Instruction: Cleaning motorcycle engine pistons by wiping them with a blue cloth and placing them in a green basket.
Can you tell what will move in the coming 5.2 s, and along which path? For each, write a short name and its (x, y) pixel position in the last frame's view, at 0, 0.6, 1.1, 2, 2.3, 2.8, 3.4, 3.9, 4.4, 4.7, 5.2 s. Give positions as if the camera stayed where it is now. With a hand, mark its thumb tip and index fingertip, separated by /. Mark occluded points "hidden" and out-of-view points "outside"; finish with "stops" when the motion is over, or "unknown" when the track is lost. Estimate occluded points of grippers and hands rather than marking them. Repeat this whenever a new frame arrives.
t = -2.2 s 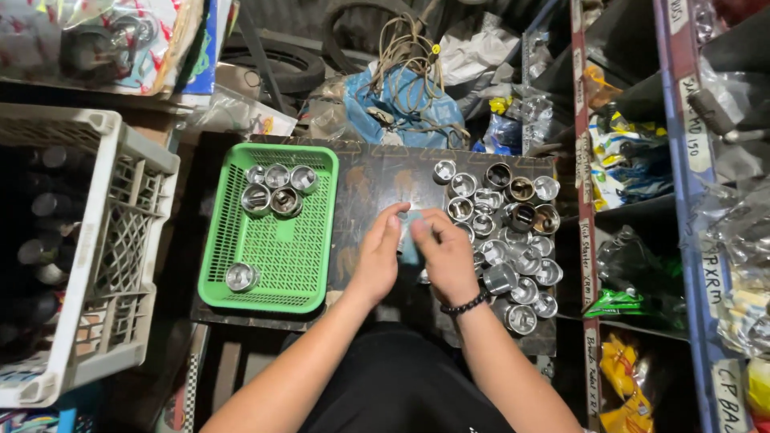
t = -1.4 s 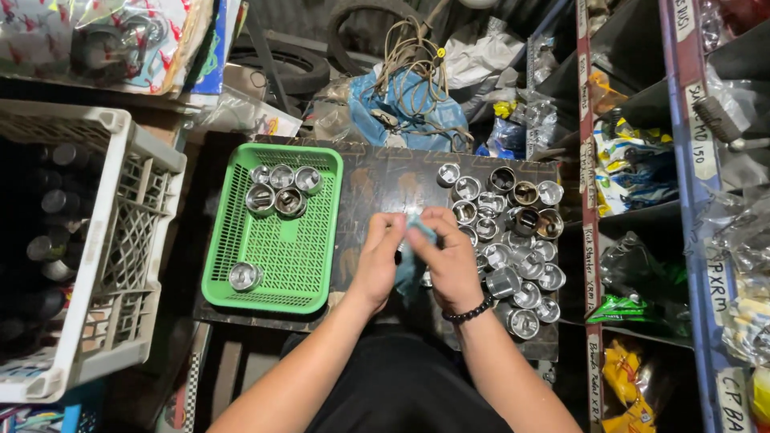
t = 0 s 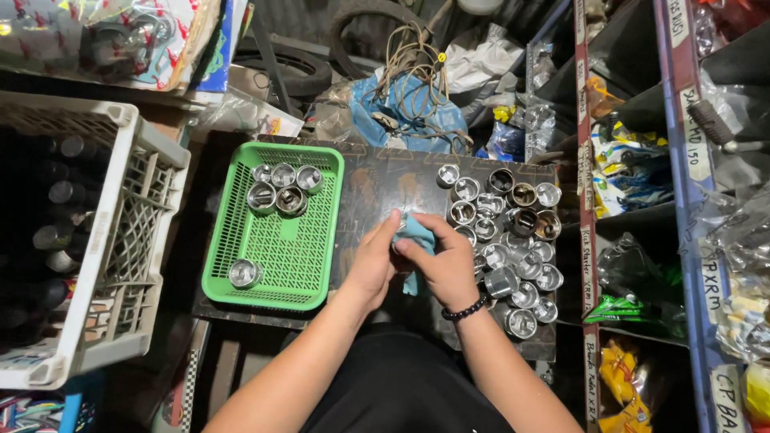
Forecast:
silver engine piston: (401, 236) (404, 244) (399, 231) (398, 234) (402, 229) (399, 227) (396, 228) (406, 222) (411, 228) (410, 227) (412, 222)
left hand: (396, 213)/(412, 220) (395, 211)/(406, 237) (386, 211)/(402, 237) (385, 215)/(398, 224) (395, 219)/(404, 223) (402, 226)/(387, 223) (402, 226)/(397, 209) (407, 230)/(396, 216) (406, 227)/(402, 212) (420, 231)/(413, 206) (397, 219)/(405, 209)
right hand: (396, 248)/(408, 221) (406, 231)/(410, 229) (394, 249)/(407, 224) (400, 249)/(405, 225) (392, 243)/(409, 205) (427, 231)/(416, 206) (402, 247)/(423, 220) (406, 244)/(419, 215) (430, 228)/(425, 220) (410, 239)/(420, 225) (411, 238)/(425, 227)

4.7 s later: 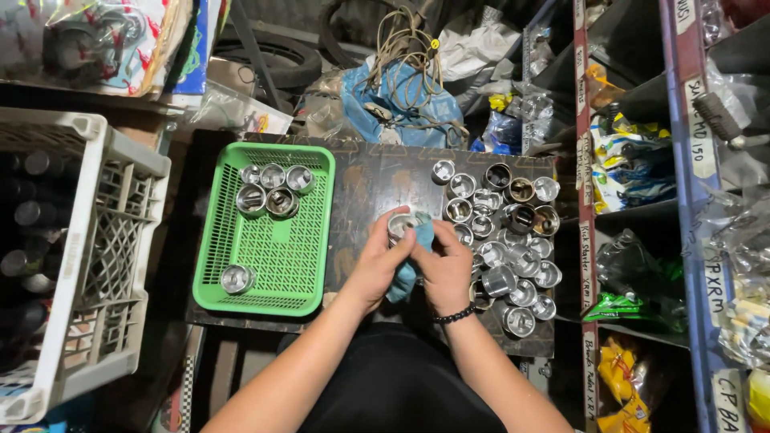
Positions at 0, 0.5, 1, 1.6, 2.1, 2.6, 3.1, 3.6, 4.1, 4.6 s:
silver engine piston: (405, 227) (407, 223) (409, 228) (405, 229) (386, 224) (385, 226) (389, 225) (389, 227) (390, 230) hidden
blue cloth: (411, 256) (412, 254) (411, 268) (410, 269) (396, 234) (391, 235) (399, 237) (402, 256) (407, 254) (409, 262)
left hand: (415, 232)/(409, 206) (393, 220)/(401, 208) (399, 225)/(411, 209) (398, 222)/(409, 220) (381, 217)/(385, 214) (374, 212)/(392, 213) (395, 211)/(392, 210) (385, 218)/(398, 215) (397, 221)/(404, 215) (399, 226)/(404, 224)
right hand: (406, 240)/(416, 225) (407, 240)/(421, 228) (414, 244)/(417, 229) (424, 231)/(414, 227) (388, 254)/(402, 213) (392, 254)/(398, 211) (398, 257)/(404, 219) (397, 247)/(411, 221) (408, 235)/(412, 225) (422, 235)/(415, 240)

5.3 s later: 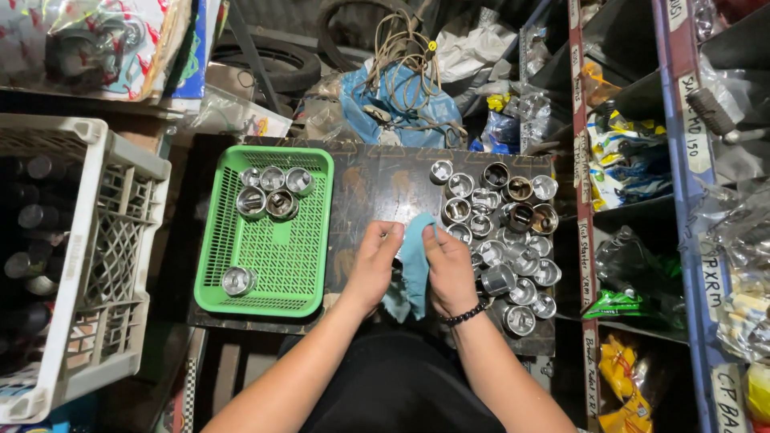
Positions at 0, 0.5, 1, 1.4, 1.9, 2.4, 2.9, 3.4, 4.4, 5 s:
silver engine piston: hidden (392, 234) (407, 235) (411, 235) (400, 233) (389, 232) (404, 244) (409, 233) hidden (392, 242)
left hand: (402, 227)/(405, 233) (404, 228)/(397, 211) (398, 227)/(411, 219) (404, 230)/(413, 221) (399, 219)/(406, 235) (379, 212)/(391, 234) (396, 221)/(406, 247) (398, 237)/(403, 219) (383, 226)/(410, 216) (374, 215)/(393, 229)
right hand: (430, 225)/(416, 243) (414, 234)/(422, 230) (429, 236)/(424, 236) (438, 231)/(429, 241) (409, 248)/(427, 237) (398, 251)/(412, 243) (423, 236)/(427, 244) (438, 227)/(426, 236) (413, 233)/(397, 229) (421, 232)/(412, 221)

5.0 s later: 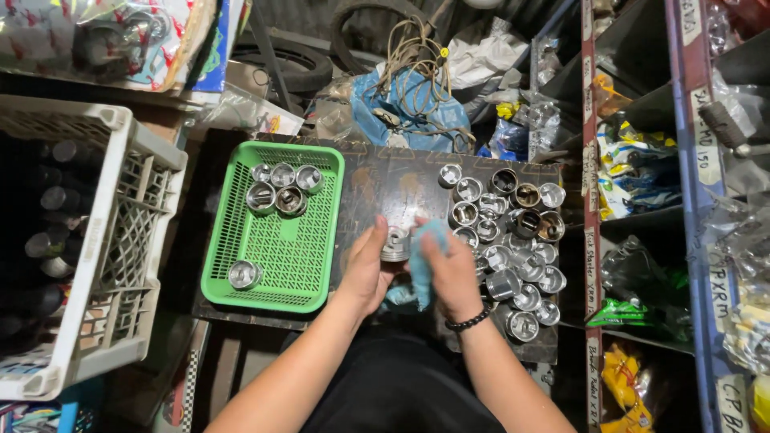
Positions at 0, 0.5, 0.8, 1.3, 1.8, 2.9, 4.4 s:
silver engine piston: (396, 243) (387, 247) (386, 242) (402, 240) (411, 256) (395, 227) (390, 229)
blue cloth: (422, 260) (408, 262) (410, 258) (421, 248) (421, 259) (404, 215) (396, 215)
left hand: (379, 216)/(398, 230) (356, 221)/(389, 232) (357, 219)/(402, 218) (392, 224)/(409, 213) (408, 241)/(426, 232) (389, 227)/(397, 213) (393, 233)/(384, 215)
right hand: (425, 234)/(417, 223) (397, 241)/(393, 240) (393, 253)/(396, 232) (411, 236)/(427, 227) (436, 224)/(450, 211) (407, 244)/(413, 216) (420, 248)/(407, 223)

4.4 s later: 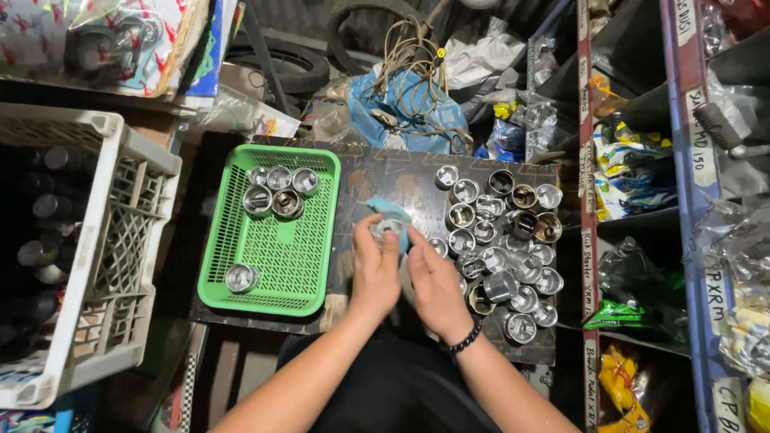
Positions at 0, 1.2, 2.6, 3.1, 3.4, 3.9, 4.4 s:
silver engine piston: (387, 232) (398, 245) (369, 232) (377, 242) (399, 238) (379, 225) (391, 231)
blue cloth: (393, 219) (402, 230) (375, 241) (384, 241) (404, 225) stops
left hand: (390, 236)/(382, 218) (393, 241)/(395, 227) (368, 229)/(372, 219) (372, 236)/(379, 223) (387, 233)/(393, 219) (376, 222)/(373, 210) (375, 219)/(388, 211)
right hand: (417, 252)/(405, 227) (420, 253)/(410, 236) (372, 286)/(376, 251) (378, 275)/(393, 233) (394, 269)/(411, 227) (384, 285)/(398, 233) (393, 264)/(405, 224)

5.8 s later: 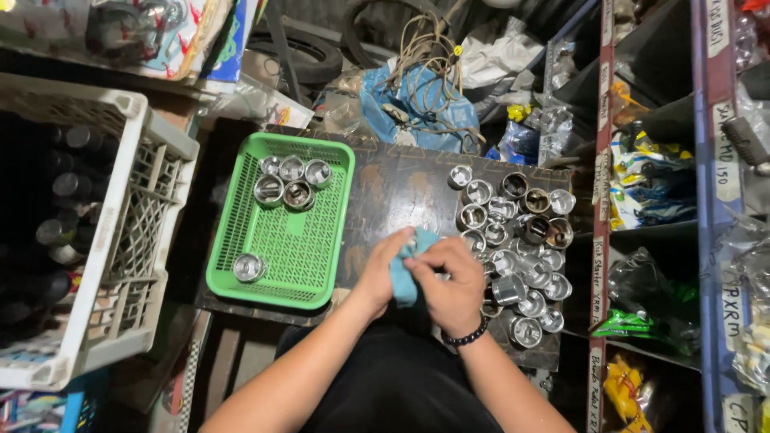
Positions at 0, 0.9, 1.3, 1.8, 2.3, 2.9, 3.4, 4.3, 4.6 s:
silver engine piston: (408, 249) (412, 253) (417, 255) (423, 262) (422, 259) (413, 256) (429, 262) (425, 247) (422, 242)
blue cloth: (407, 266) (405, 263) (409, 287) (432, 257) (432, 265) (421, 261) (437, 255) (446, 245) (449, 251)
left hand: (408, 235)/(423, 236) (405, 228)/(422, 239) (407, 231)/(427, 244) (425, 241)/(434, 261) (417, 231)/(424, 258) (404, 232)/(420, 254) (416, 245)/(432, 242) (429, 268)/(428, 228) (422, 263)/(422, 223)
right hand: (404, 260)/(416, 261) (408, 262)/(414, 271) (415, 274)/(423, 275) (431, 261)/(439, 265) (432, 265)/(441, 268) (413, 271)/(421, 275) (448, 245)/(446, 250) (469, 239)/(462, 226) (478, 247)/(469, 226)

